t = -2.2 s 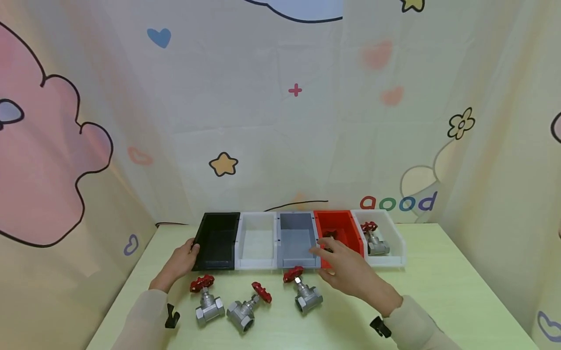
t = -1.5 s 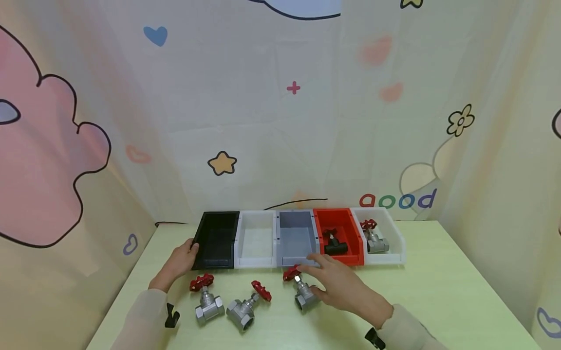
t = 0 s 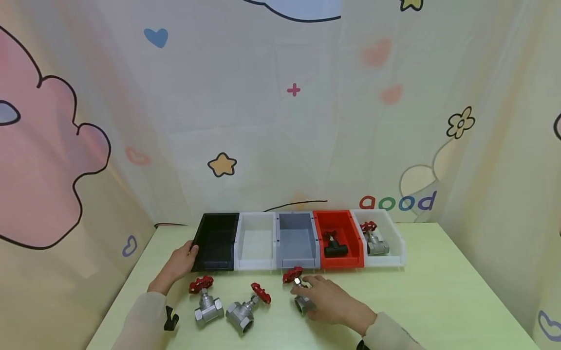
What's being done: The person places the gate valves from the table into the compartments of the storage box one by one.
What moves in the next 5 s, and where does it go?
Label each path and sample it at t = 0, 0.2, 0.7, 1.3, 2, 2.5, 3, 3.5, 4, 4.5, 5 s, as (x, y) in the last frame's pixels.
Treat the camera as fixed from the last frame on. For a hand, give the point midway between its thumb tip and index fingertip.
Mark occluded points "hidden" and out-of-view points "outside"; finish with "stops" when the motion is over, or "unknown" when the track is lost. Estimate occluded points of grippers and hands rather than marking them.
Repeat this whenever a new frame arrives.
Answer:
silver gate valve with red handwheel: (302, 290) (302, 290) (302, 289) (301, 290) (302, 290) (300, 282) (301, 272) (302, 260) (301, 247) (297, 236) (298, 234)
right hand: (301, 296) (301, 298) (301, 298) (303, 297) (304, 298) (302, 291) (301, 283) (301, 270) (300, 255) (294, 245) (293, 242)

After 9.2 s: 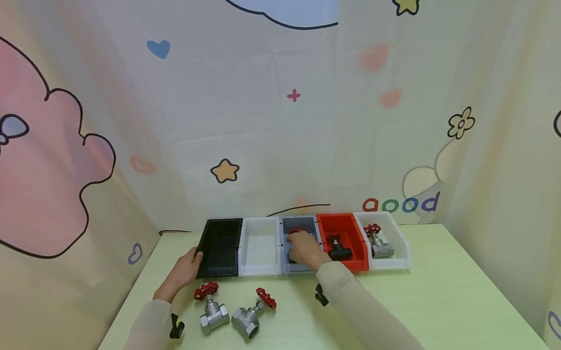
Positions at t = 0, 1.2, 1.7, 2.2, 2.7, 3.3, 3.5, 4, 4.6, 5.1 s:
left hand: (209, 244) (209, 245) (209, 245) (209, 245) (209, 245) (209, 245) (209, 245) (209, 245) (202, 245) (198, 239)
right hand: (292, 241) (301, 237) (323, 231) (347, 229) (376, 230) (395, 232) (395, 234) (397, 236) stops

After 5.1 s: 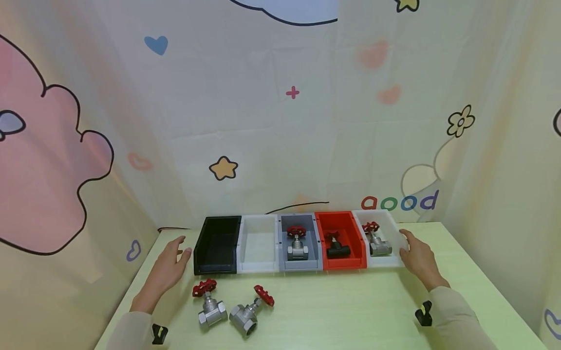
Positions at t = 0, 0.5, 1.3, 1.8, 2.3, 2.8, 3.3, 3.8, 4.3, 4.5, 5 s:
left hand: (197, 237) (200, 239) (211, 255) (214, 270) (220, 283) (223, 294) (225, 300) stops

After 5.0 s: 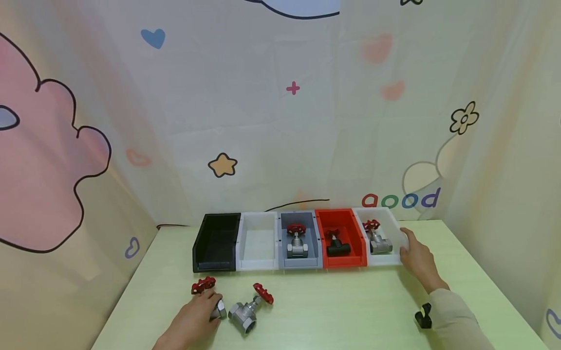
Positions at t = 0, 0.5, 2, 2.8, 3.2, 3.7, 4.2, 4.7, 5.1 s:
silver gate valve with red handwheel: (209, 301) (209, 302) (205, 285) (200, 267) (202, 255) (207, 243) (209, 235) stops
left hand: (228, 300) (227, 302) (218, 286) (213, 270) (214, 258) (218, 246) (220, 238) (224, 234) (225, 234)

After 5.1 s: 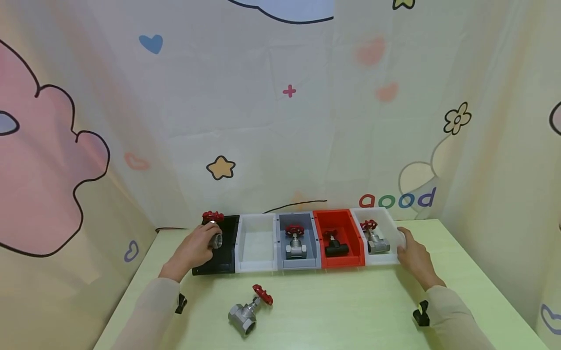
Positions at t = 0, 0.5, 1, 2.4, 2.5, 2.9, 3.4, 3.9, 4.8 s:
silver gate valve with red handwheel: (211, 234) (213, 237) (215, 240) (219, 246) stops

